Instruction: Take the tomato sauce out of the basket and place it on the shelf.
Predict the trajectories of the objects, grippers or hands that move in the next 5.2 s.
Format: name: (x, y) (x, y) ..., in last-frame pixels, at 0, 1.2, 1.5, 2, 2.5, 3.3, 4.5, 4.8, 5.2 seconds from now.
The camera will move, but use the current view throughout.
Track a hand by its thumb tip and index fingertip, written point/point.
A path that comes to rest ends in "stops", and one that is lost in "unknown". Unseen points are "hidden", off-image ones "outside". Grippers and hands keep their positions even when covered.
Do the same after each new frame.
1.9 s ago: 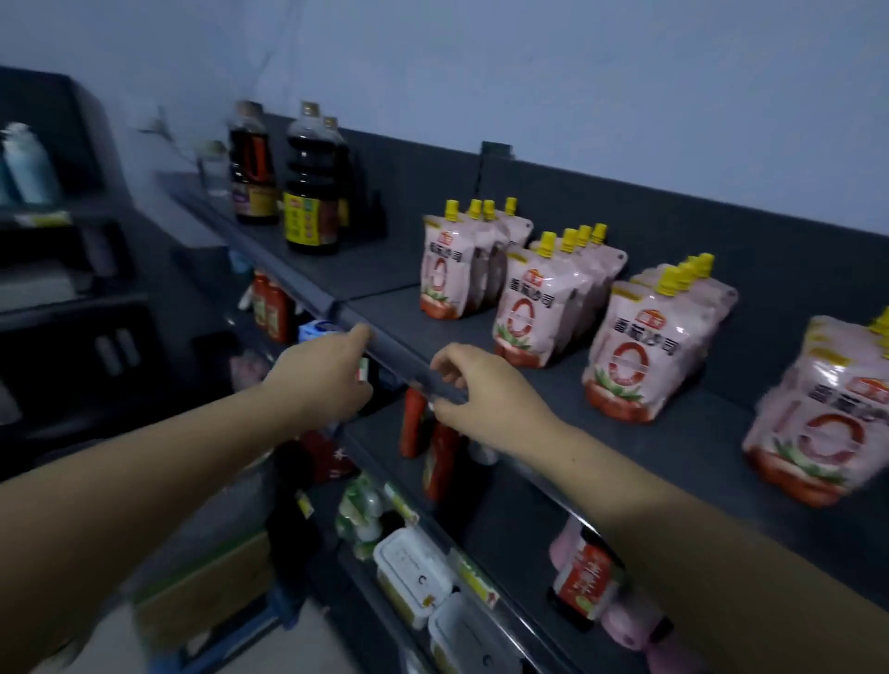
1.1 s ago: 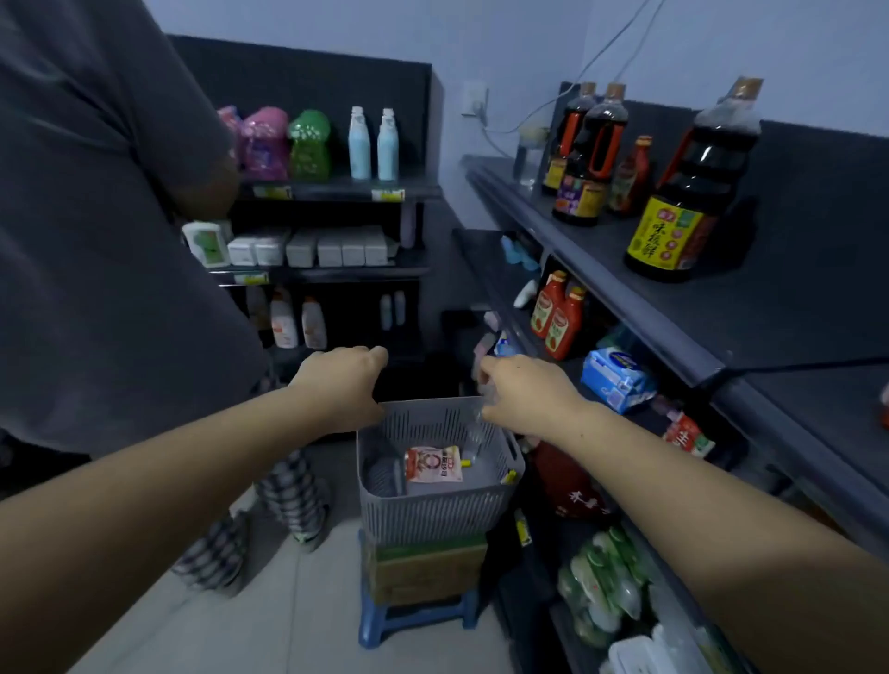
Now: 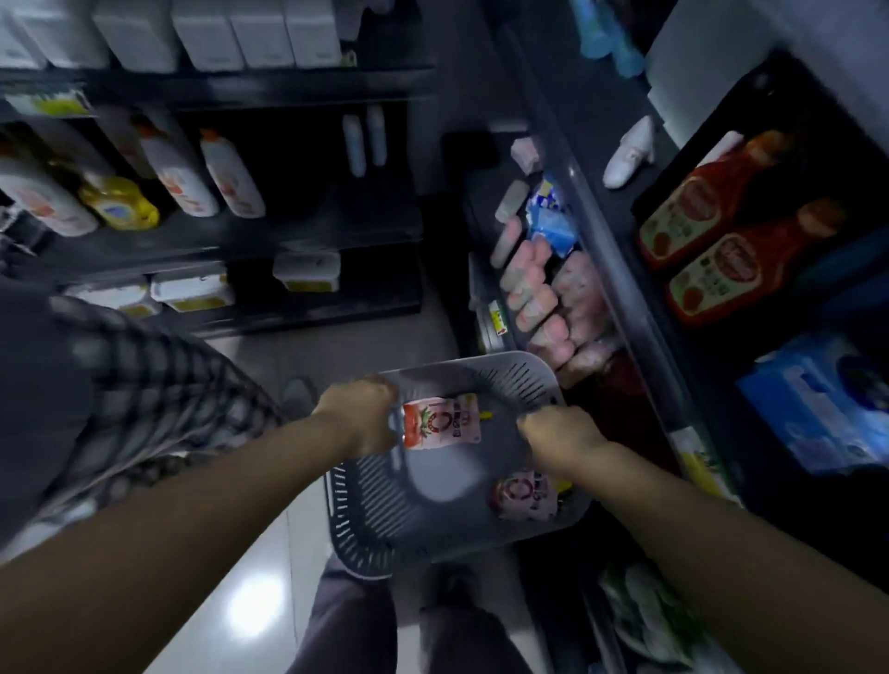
pink tomato sauce pouch with yellow cap: (442, 421) (452, 427) (454, 442) (445, 450) (411, 486) (417, 484) (442, 446) (452, 389) (628, 296)
pink tomato sauce pouch with yellow cap: (526, 496) (501, 490) (484, 484) (471, 481) (464, 471) (463, 463) (497, 432) (533, 390) outside
left hand: (391, 425)/(392, 400) (436, 450)/(424, 423) (441, 461)/(427, 447) (451, 474)/(434, 450) (415, 496)/(410, 482) (424, 487)/(422, 474) (462, 451)/(459, 451) (473, 403)/(473, 387) (700, 354)/(697, 306)
right hand: (528, 436)/(539, 448) (504, 469)/(509, 466) (480, 458)/(483, 452) (480, 451)/(484, 454) (459, 468)/(461, 465) (451, 466)/(454, 463) (487, 447)/(474, 440) (518, 400)/(511, 381) outside/(851, 331)

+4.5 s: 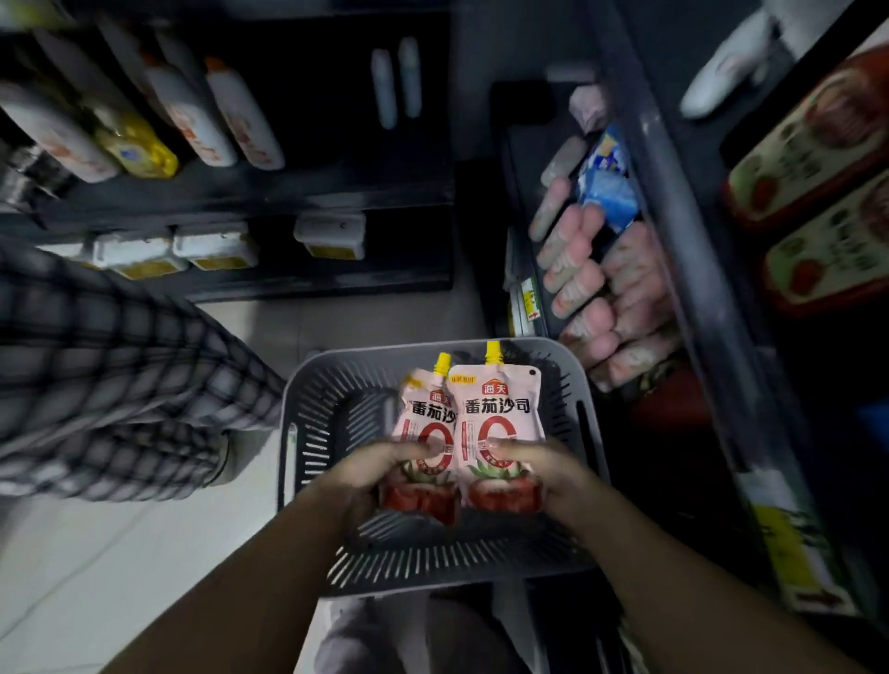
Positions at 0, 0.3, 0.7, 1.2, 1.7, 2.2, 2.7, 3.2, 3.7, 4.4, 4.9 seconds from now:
pink tomato sauce pouch with yellow cap: (426, 445) (416, 378) hidden hidden hidden hidden hidden hidden hidden hidden hidden
pink tomato sauce pouch with yellow cap: (497, 436) (529, 388) hidden hidden hidden hidden hidden hidden hidden hidden hidden
left hand: (446, 456)/(448, 454) (437, 400)/(449, 376) unknown
right hand: (478, 455)/(469, 442) (506, 402)/(504, 373) unknown

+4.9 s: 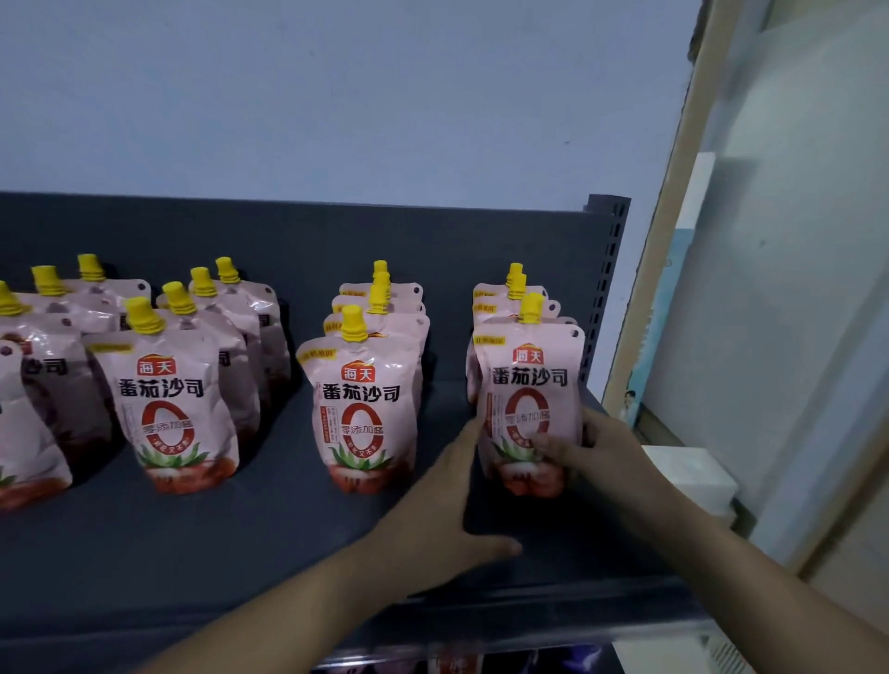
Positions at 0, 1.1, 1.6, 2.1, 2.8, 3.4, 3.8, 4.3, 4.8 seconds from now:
pink tomato sauce pouch with yellow cap: (528, 407) (527, 339) (523, 349) (543, 404) (550, 413) (536, 408) stops
left hand: (536, 538)/(504, 404) (513, 396)/(515, 324) (552, 403)/(457, 289) (542, 429)/(532, 354) (528, 446)/(538, 409) (515, 431)/(510, 396) (515, 441)/(506, 393) (511, 447)/(498, 393) (348, 458)/(310, 438)
right hand: (529, 439)/(527, 411) (545, 399)/(555, 342) (547, 425)/(561, 350) (550, 459)/(533, 421) (545, 457)/(548, 415) (534, 452)/(535, 411) (529, 454)/(530, 414) (530, 454)/(532, 415) (381, 483)/(394, 416)

